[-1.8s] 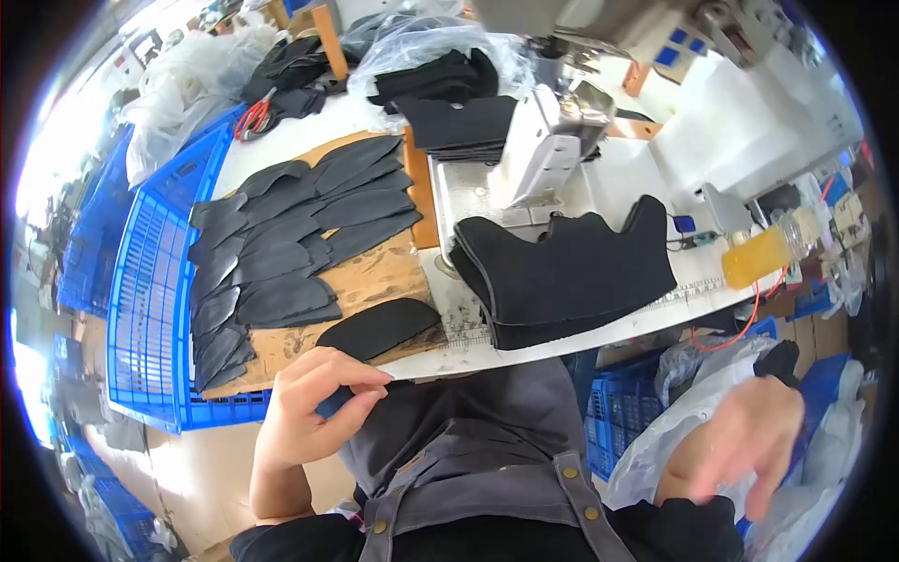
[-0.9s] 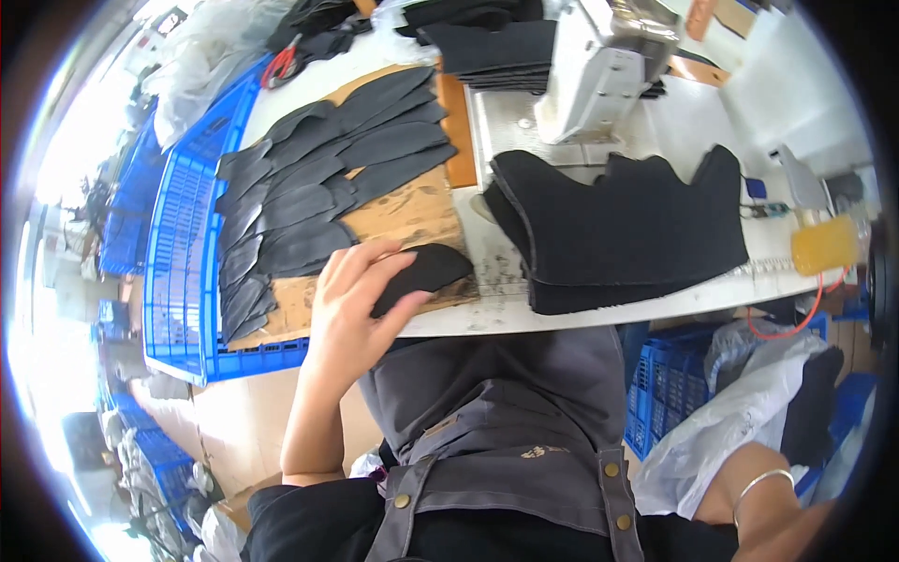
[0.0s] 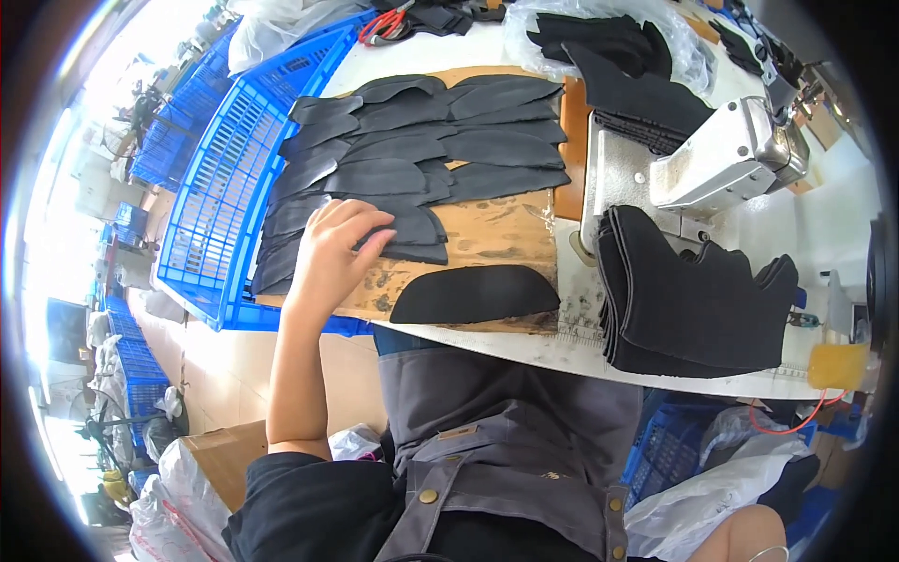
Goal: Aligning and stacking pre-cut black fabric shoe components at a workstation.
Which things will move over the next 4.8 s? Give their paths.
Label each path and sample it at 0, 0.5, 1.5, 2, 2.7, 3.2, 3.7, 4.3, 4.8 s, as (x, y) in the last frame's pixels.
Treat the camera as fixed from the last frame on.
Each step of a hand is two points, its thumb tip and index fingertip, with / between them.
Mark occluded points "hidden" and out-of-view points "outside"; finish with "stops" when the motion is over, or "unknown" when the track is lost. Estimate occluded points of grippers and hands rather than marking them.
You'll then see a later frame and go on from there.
small black half-moon fabric piece: (395, 226) (418, 213) (199, 192) (603, 306) (724, 331) (722, 335) (716, 329) (701, 330) (720, 331)
left hand: (386, 237)/(383, 221) (421, 237)/(428, 221) (200, 197)/(205, 190) (553, 288)/(526, 226) (695, 345)/(669, 310) (697, 352)/(674, 311) (691, 339)/(672, 304) (677, 333)/(654, 312) (660, 409)/(716, 338)

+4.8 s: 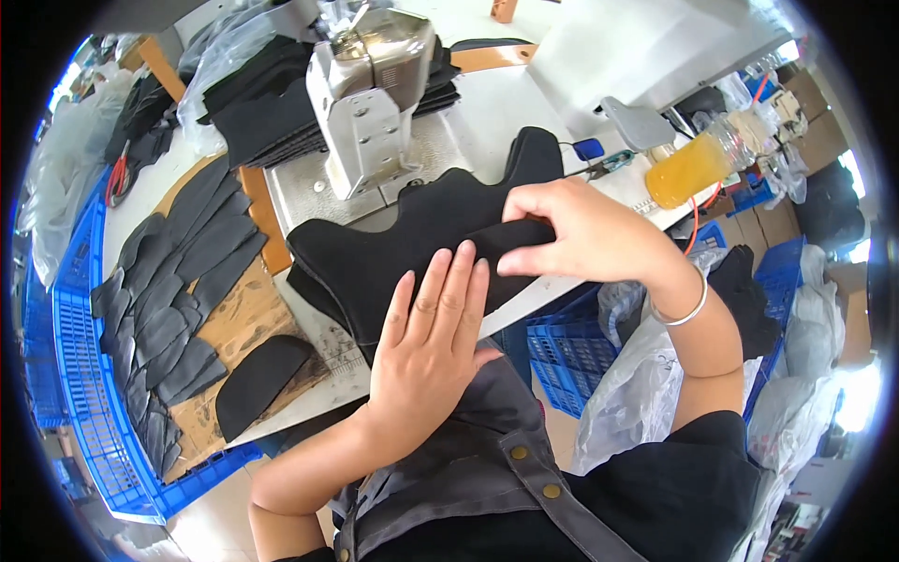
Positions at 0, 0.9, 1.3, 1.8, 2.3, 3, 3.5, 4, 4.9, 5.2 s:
small black half-moon fabric piece: (480, 259) (480, 268) (463, 271) (410, 288) hidden hidden hidden hidden hidden hidden
small black half-moon fabric piece: hidden hidden hidden hidden hidden (251, 244) (229, 227) (98, 223) (461, 262) (458, 261)
large black scalloped shoe panel: (442, 236) (442, 236) (442, 236) (397, 241) (229, 45) (273, 111) stops
left hand: (487, 362)/(478, 270) (477, 353)/(498, 280) (463, 365)/(433, 277) (341, 344)/(352, 271) (213, 104)/(226, 48) (261, 234)/(251, 224) (215, 228)/(211, 217) (79, 224)/(90, 209) (430, 289)/(401, 285) (433, 290)/(396, 281)
right hand: (510, 266)/(528, 234) (541, 246)/(557, 227) (527, 288)/(513, 214) (548, 255)/(525, 224) (474, 312)/(448, 245) (475, 300)/(453, 246) (268, 265)/(253, 240) (270, 236)/(262, 225) (501, 267)/(488, 230) (499, 271)/(477, 226)

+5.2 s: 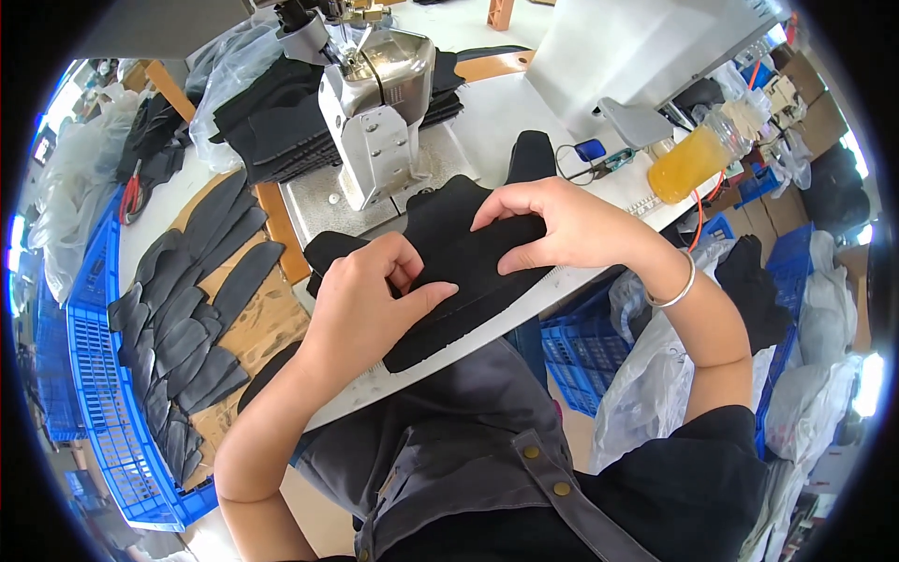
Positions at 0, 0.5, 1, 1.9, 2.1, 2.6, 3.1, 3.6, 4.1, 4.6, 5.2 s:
small black half-moon fabric piece: (246, 280) (246, 280) (246, 280) (246, 280) (246, 280) (246, 280) (246, 280) (246, 280) (246, 280) (237, 302) (183, 244)
large black scalloped shoe panel: (452, 242) (452, 242) (452, 242) (452, 242) (452, 242) (452, 242) (455, 234) (209, 96) (286, 127) stops
left hand: (443, 292)/(408, 284) (445, 295)/(409, 285) (427, 295)/(395, 295) (488, 355)/(475, 266) (491, 353)/(495, 276) (487, 351)/(495, 274) (452, 319)/(436, 236) (155, 178)/(155, 114) (270, 209)/(252, 189) (256, 256)/(248, 250) (179, 247)/(188, 241)
right hand: (506, 271)/(483, 229) (506, 272)/(481, 230) (502, 280)/(477, 224) (526, 243)/(513, 214) (535, 237)/(525, 210) (533, 254)/(519, 209) (545, 234)/(513, 195) (500, 299)/(454, 258) (502, 294)/(455, 255) (426, 275)/(393, 251) (270, 300)/(243, 241)

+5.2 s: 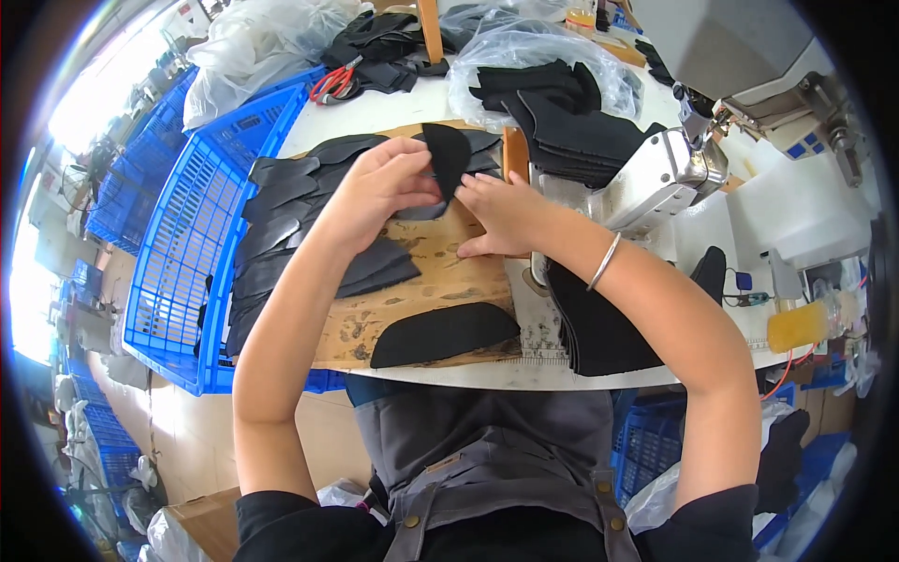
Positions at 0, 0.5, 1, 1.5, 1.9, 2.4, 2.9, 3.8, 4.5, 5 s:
small black half-moon fabric piece: (445, 159) (473, 155) (671, 325) (672, 377) (668, 307) (656, 316) (656, 317) (639, 316) (661, 321) (657, 319)
large black scalloped shoe panel: (618, 323) (618, 323) (618, 323) (618, 323) (634, 290) stops
stack of black scalloped shoe panels: (614, 329) (614, 329) (614, 329) (614, 329) (624, 308) stops
left hand: (426, 157)/(433, 159) (422, 142)/(444, 148) (617, 261)/(605, 258) (653, 403)/(628, 384) (649, 324)/(621, 314) (635, 338)/(613, 302) (635, 340)/(613, 306) (607, 335)/(589, 308) (612, 384)/(660, 333) (615, 383)/(659, 334)
right hand: (462, 255)/(460, 191) (506, 217)/(471, 170) (668, 345)/(657, 306) (678, 393)/(673, 364) (672, 338)/(673, 316) (658, 345)/(671, 314) (659, 345)/(673, 314) (657, 349)/(676, 320) (684, 327)/(699, 328) (686, 335)/(708, 328)

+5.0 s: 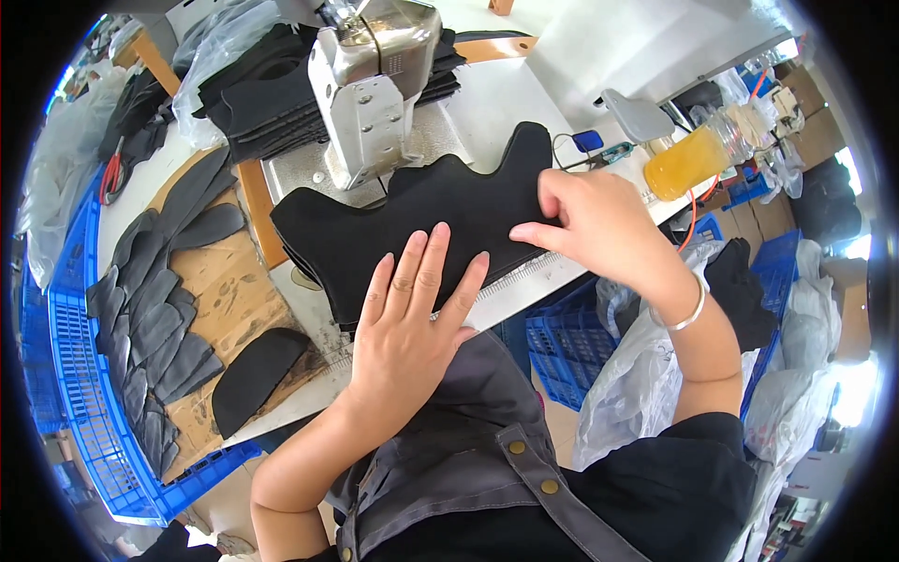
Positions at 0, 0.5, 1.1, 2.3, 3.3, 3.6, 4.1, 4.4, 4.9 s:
small black half-moon fabric piece: (466, 246) (447, 253) hidden hidden hidden hidden hidden hidden hidden
small black half-moon fabric piece: hidden hidden hidden (225, 159) (197, 164) (113, 211) (95, 229) (179, 216) (222, 167)
dark grey half-moon fabric piece: hidden hidden hidden hidden hidden hidden (117, 335) (192, 293) (253, 288)
large black scalloped shoe panel: (438, 222) (438, 222) (129, 157) (314, 79) stops
left hand: (464, 334)/(481, 261) (420, 337)/(396, 260) (92, 251)/(82, 185) (242, 156)/(233, 144) (209, 164)/(195, 170) (108, 205)/(97, 211) (78, 242)/(87, 212) (196, 289)/(162, 216) (263, 292)/(244, 232)
right hand: (528, 241)/(554, 220) (546, 251)/(523, 190) (488, 269)/(445, 215) (482, 279)/(446, 253) (239, 182)/(233, 175) (240, 189)/(239, 187) (143, 261)/(120, 231) (186, 244)/(177, 229) (240, 210)/(234, 168)

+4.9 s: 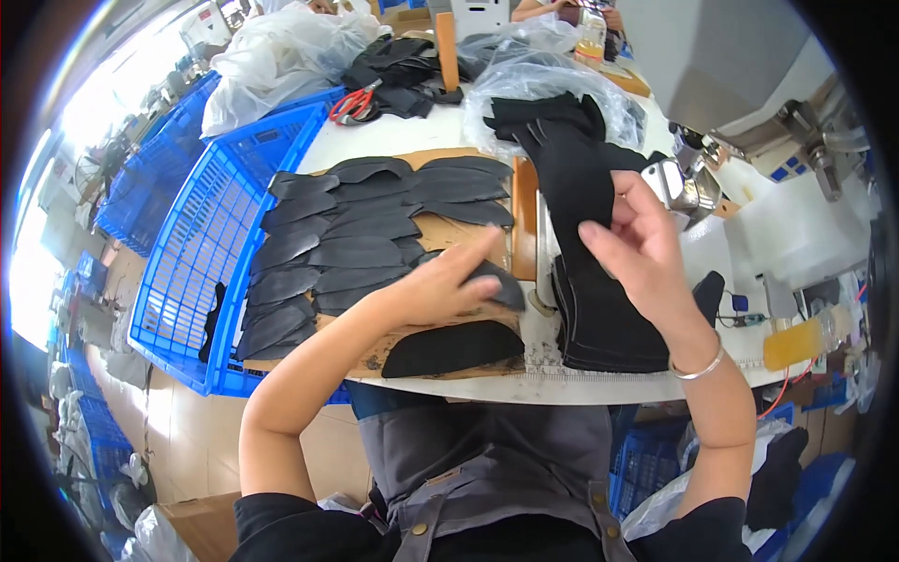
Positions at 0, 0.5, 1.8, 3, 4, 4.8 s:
small black half-moon fabric piece: (579, 197) (664, 318) (647, 323) (646, 323) (644, 324) (648, 332)
dark grey half-moon fabric piece: (482, 280) (469, 277) (500, 237) stops
left hand: (490, 288)/(497, 235) (458, 265)/(455, 258) (629, 344)/(611, 311) (632, 349)/(608, 316) (611, 387)/(649, 326) (620, 399)/(653, 345)
right hand: (581, 232)/(582, 202) (674, 326)/(664, 301) (657, 349)/(663, 316) (649, 355)/(663, 323) (647, 353)/(671, 319) (679, 340)/(696, 342)

